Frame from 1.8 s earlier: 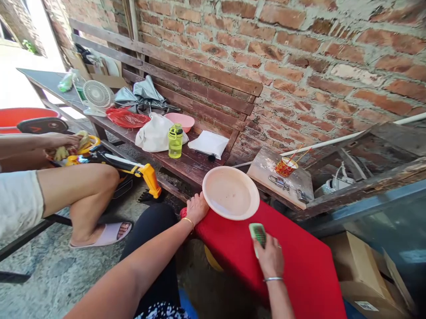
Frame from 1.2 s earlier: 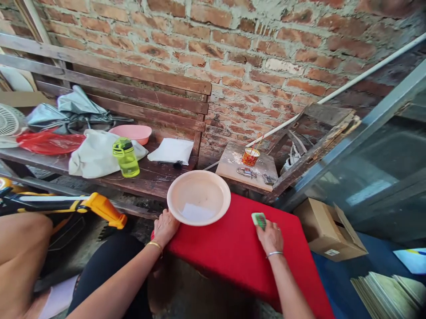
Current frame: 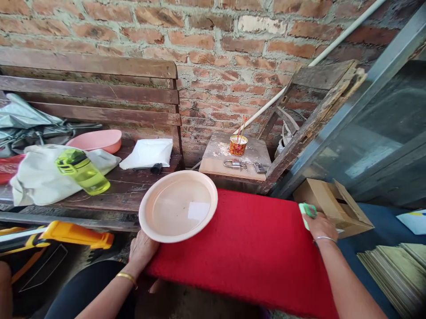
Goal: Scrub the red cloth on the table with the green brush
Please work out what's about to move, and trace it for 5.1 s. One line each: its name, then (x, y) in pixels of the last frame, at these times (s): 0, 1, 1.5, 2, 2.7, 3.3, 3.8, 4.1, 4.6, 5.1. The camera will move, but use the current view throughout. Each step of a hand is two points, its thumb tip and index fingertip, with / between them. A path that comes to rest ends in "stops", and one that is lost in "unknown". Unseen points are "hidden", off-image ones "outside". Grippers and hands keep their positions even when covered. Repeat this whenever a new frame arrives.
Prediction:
green scrub brush: (308, 214) (344, 262) (327, 269) (337, 253) (315, 273) (188, 262) (202, 274) (211, 281) (299, 283) (183, 260)
left hand: (156, 234)/(156, 224) (159, 225)/(157, 220) (158, 224)/(154, 214) (160, 226)/(158, 219) stops
right hand: (305, 212)/(315, 217) (339, 253)/(339, 258) (325, 265)/(315, 265) (322, 250)/(324, 247) (304, 267)/(313, 267) (187, 269)/(196, 254) unknown

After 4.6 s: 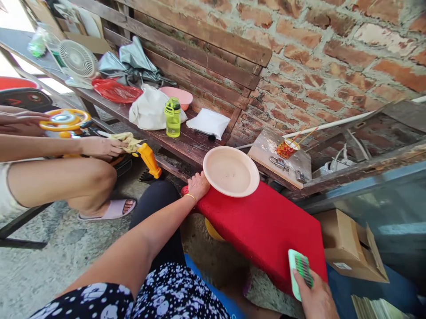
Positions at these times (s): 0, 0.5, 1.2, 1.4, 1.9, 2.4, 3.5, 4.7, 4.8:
green scrub brush: (300, 271) (218, 209) (248, 202) (275, 212) (256, 187) (309, 224) (285, 219) (309, 272) (308, 272)
right hand: (296, 267)/(301, 269) (222, 214)/(225, 207) (249, 197)/(254, 199) (272, 208)/(277, 212) (256, 189)/(260, 187) (309, 220)/(313, 224) (288, 221)/(290, 220) (310, 272)/(318, 275) (310, 272)/(319, 275)

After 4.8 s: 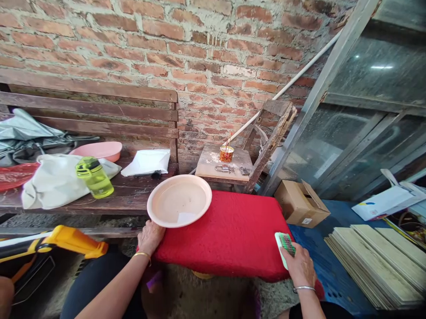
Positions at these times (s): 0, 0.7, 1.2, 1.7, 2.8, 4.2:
green scrub brush: (285, 247) (275, 241) (189, 247) (242, 243) (194, 252) (277, 248)
right hand: (284, 247)/(292, 244) (271, 239)/(277, 237) (194, 253)/(196, 244) (244, 243)/(247, 238) (197, 254)/(200, 247) (273, 246)/(279, 249)

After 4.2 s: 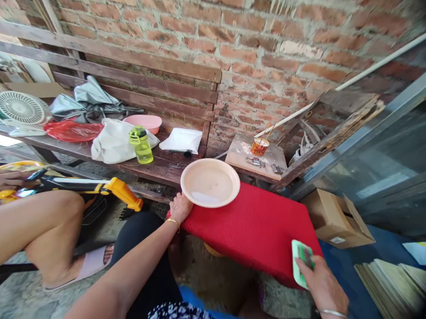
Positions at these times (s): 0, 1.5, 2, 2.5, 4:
green scrub brush: (303, 261) (300, 266) (313, 262) (262, 228) (325, 245)
right hand: (298, 256)/(303, 262) (303, 268)/(305, 264) (313, 259)/(317, 257) (267, 237)/(268, 230) (322, 238)/(324, 238)

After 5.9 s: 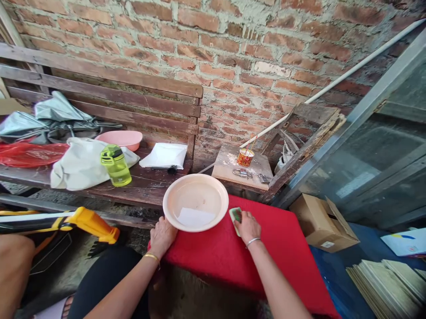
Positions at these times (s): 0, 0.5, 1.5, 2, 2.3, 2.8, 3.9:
green scrub brush: (236, 217) (254, 231) (306, 272) (205, 253) (286, 274) (272, 277) (240, 256)

